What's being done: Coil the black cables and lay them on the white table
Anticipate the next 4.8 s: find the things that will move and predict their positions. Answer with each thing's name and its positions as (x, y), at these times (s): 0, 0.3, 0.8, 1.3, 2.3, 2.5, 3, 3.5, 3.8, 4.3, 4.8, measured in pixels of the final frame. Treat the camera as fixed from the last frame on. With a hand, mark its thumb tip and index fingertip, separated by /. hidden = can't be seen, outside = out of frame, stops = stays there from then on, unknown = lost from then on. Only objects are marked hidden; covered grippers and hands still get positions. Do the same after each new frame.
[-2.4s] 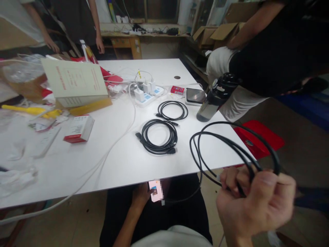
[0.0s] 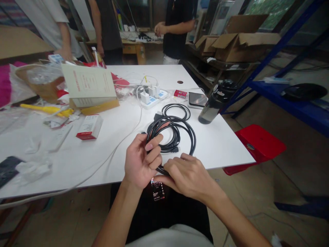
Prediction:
black HDMI cable: (172, 143) (165, 123) (163, 133) (162, 135) (161, 133) (160, 132) (157, 130) (153, 125) (150, 123) stops
thick black cable coil: (164, 137) (164, 137) (164, 137) (162, 135) (160, 134) (159, 133) (157, 132) (153, 128) (149, 126) stops
short black cable: (176, 112) (176, 112) (176, 112) (177, 109) (180, 110) (181, 109) (187, 103) (191, 103) (191, 102) (191, 102) (190, 139)
left hand: (150, 132)/(163, 127) (158, 122)/(157, 127) (154, 128)/(154, 115) (152, 130)/(154, 119) (149, 128)/(152, 120) (148, 128)/(150, 120) (145, 128)/(148, 120) (141, 126)/(143, 119) (136, 125)/(139, 119) (139, 121)/(140, 117) (155, 138)/(162, 134)
right hand: (157, 177)/(166, 173) (160, 147)/(166, 143) (167, 132)/(168, 130) (166, 120)/(172, 119) (172, 116)/(176, 116) (173, 114)/(177, 115) (179, 107)/(181, 111) (182, 105)/(184, 109) (186, 104)/(185, 110) (184, 106)/(184, 113) (169, 150)/(172, 152)

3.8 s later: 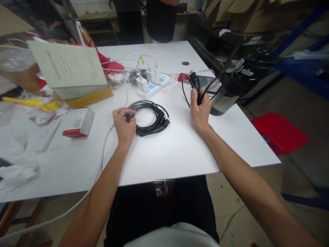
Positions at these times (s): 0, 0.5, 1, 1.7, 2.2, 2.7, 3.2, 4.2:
short black cable: (200, 88) (203, 87) (204, 148) (170, 177) (176, 199) (181, 194) (136, 165) (149, 118)
left hand: (132, 119)/(135, 112) (135, 114)/(136, 109) (151, 142)/(162, 134) (114, 175)/(124, 171) (55, 173)/(63, 164) (79, 170)/(82, 167) (109, 162)/(126, 154) (137, 115)/(135, 111)
right hand: (194, 91)/(191, 99) (192, 94)/(191, 103) (171, 160)/(176, 159) (222, 180)/(206, 168) outside/(322, 183) (328, 196)/(298, 181) (149, 184)/(148, 182) (148, 139)/(153, 133)

